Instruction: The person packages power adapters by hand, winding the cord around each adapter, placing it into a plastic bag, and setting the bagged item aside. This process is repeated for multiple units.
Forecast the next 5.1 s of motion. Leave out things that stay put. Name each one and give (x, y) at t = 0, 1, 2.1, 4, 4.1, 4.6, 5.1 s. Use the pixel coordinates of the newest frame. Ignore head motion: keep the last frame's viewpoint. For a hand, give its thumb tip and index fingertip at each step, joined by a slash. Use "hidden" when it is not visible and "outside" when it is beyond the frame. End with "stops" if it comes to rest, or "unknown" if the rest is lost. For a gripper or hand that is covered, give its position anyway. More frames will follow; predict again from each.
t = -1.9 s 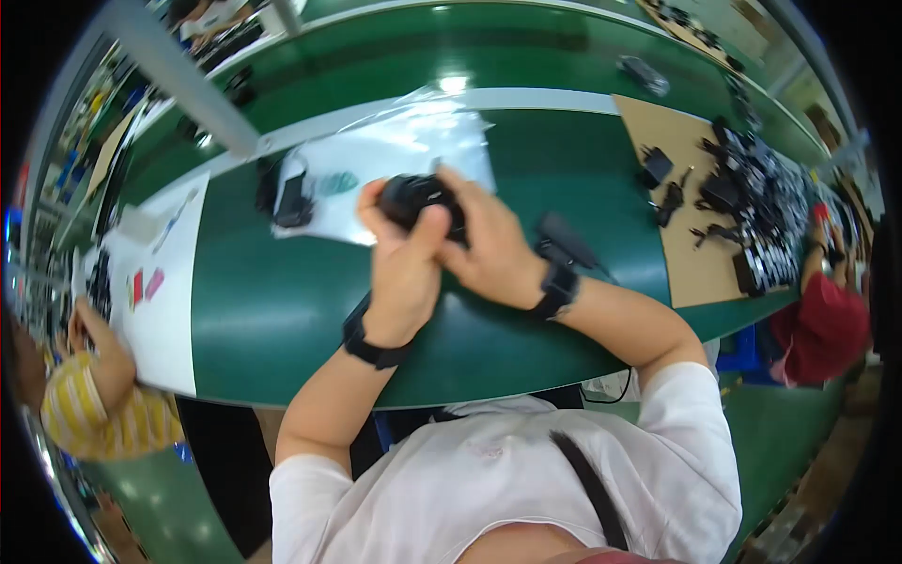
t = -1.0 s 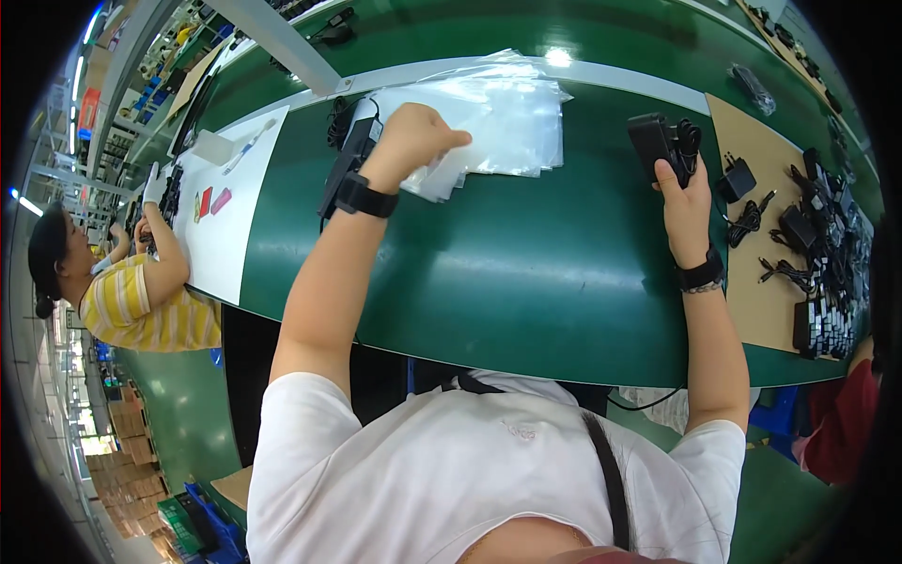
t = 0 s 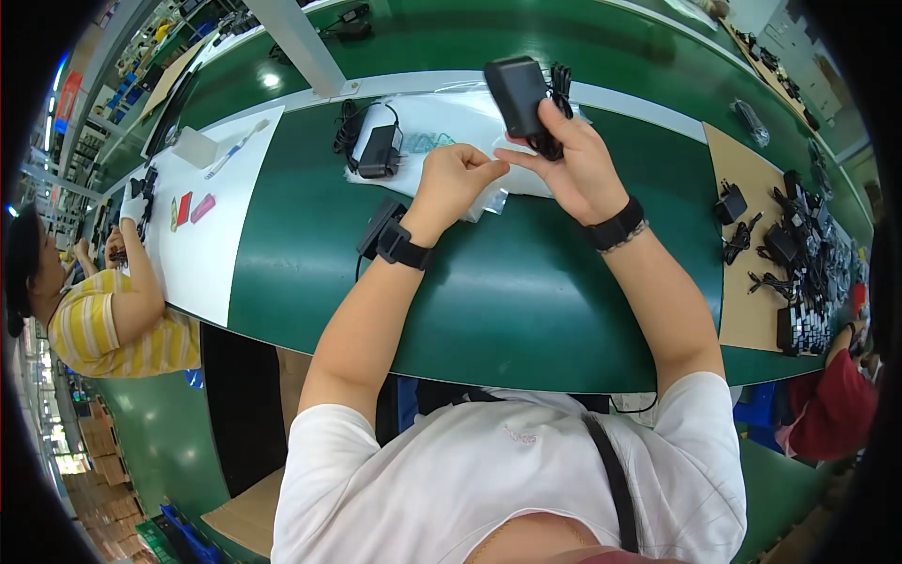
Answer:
black power adapter with coiled cord: (528, 102) (519, 146) (531, 113) (488, 163) (481, 165) (502, 167) (480, 170)
clear plastic bag: (458, 152) (454, 129) (488, 56) (512, 178) (504, 179) (510, 172) (502, 181)
left hand: (513, 169)/(479, 183) (517, 163)/(505, 162) (541, 172)/(523, 168) (411, 113)/(448, 138) (399, 119)/(438, 139) (471, 128)/(473, 151) (426, 127)/(450, 153)
right hand: (552, 102)/(525, 105) (516, 174)/(517, 125) (563, 130)/(536, 118) (537, 166)/(519, 147) (531, 168)/(517, 144) (533, 161)/(526, 143) (501, 189)/(513, 145)

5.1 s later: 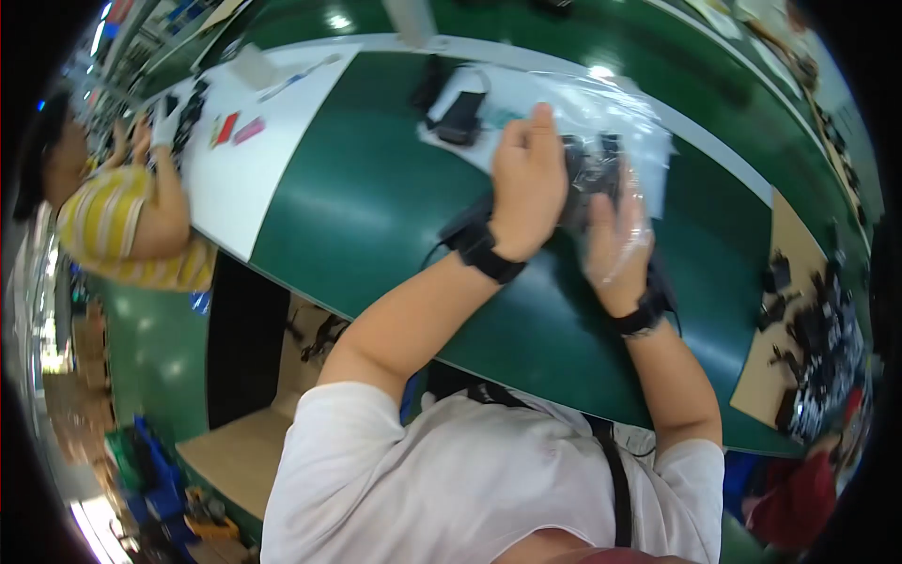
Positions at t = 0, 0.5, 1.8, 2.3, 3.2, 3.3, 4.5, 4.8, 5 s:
black power adapter with coiled cord: (585, 172) (608, 156) (587, 157) (562, 133) (590, 147) (566, 133) (573, 136) (593, 144) (627, 156)
clear plastic bag: (603, 190) (617, 180) (613, 175) (594, 136) (644, 138) (618, 113) (635, 150) (640, 149) (677, 145)
left hand: (544, 110)/(555, 143) (602, 135)/(575, 130) (612, 167)/(619, 152) (571, 134)/(581, 114) (600, 145)/(604, 125) (584, 134)/(582, 112) (603, 165)/(601, 135) (628, 173)/(619, 136) (623, 162)/(611, 124)
right hand: (602, 199)/(622, 158) (599, 202)/(634, 143) (596, 201)/(622, 144) (637, 182)/(632, 150) (720, 155)/(705, 159) (730, 166)/(713, 135) (641, 183)/(629, 135) (648, 155)/(622, 130) (665, 164)/(654, 142)

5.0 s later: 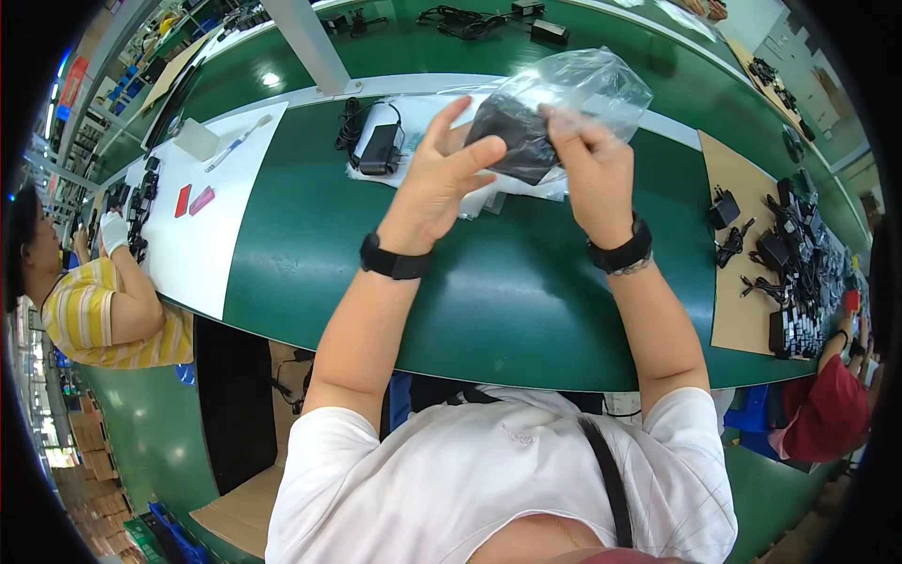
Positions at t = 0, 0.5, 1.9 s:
black power adapter with coiled cord: (513, 138) (513, 175) (518, 188)
clear plastic bag: (557, 113) (528, 143) (518, 182)
left hand: (506, 144)/(496, 116) (528, 177)/(526, 163) (468, 145)/(443, 149)
right hand: (549, 133)/(536, 118) (544, 164)/(533, 166) (536, 139)/(517, 150)

